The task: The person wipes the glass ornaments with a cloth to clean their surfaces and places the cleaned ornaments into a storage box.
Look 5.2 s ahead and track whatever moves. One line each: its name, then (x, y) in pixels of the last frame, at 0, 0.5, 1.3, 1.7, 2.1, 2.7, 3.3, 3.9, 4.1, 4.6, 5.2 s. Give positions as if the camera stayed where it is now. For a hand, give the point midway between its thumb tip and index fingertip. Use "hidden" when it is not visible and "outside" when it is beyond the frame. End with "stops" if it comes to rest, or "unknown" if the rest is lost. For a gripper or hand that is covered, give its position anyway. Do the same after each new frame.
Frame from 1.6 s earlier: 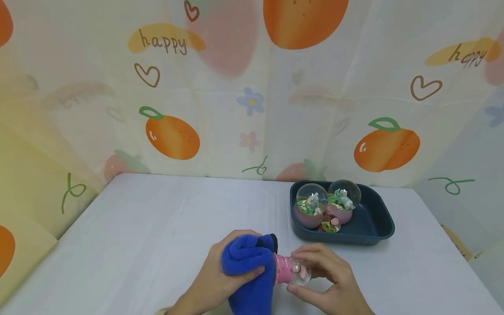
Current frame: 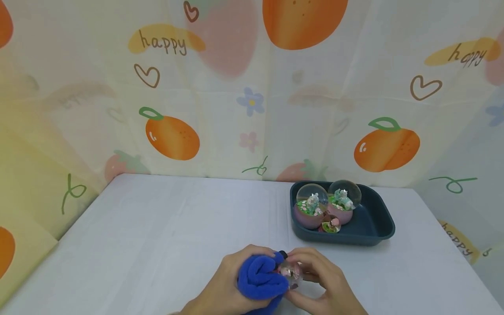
blue cloth: (262, 280) (257, 279) (258, 283) (261, 281) (260, 282) (261, 281) (257, 280) (259, 280) (256, 274) (251, 270) (241, 266)
small glass globe with bright pink base: (289, 275) (289, 281) (288, 282) (287, 278) (290, 280) (291, 283) (289, 290) (292, 282) (294, 276) (321, 236) (356, 217)
left hand: (271, 274) (268, 269) (268, 272) (271, 277) (270, 272) (270, 278) (267, 273) (268, 268) (262, 257) (257, 253) (252, 251)
right hand: (281, 275) (280, 285) (279, 283) (282, 285) (281, 283) (285, 287) (283, 295) (289, 290) (293, 283) (317, 240) (354, 217)

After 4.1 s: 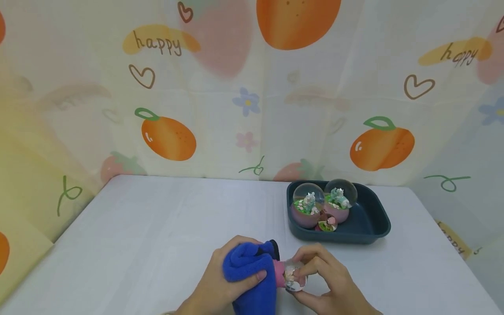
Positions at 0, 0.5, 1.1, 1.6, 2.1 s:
blue cloth: (253, 274) (248, 270) (237, 266) (255, 276) (275, 290)
small glass globe with bright pink base: (290, 275) (317, 235) (351, 215) (355, 221) (354, 223)
left hand: (259, 256) (254, 252) (248, 251) (263, 273) (268, 289)
right hand: (289, 281) (313, 239) (350, 216) stops

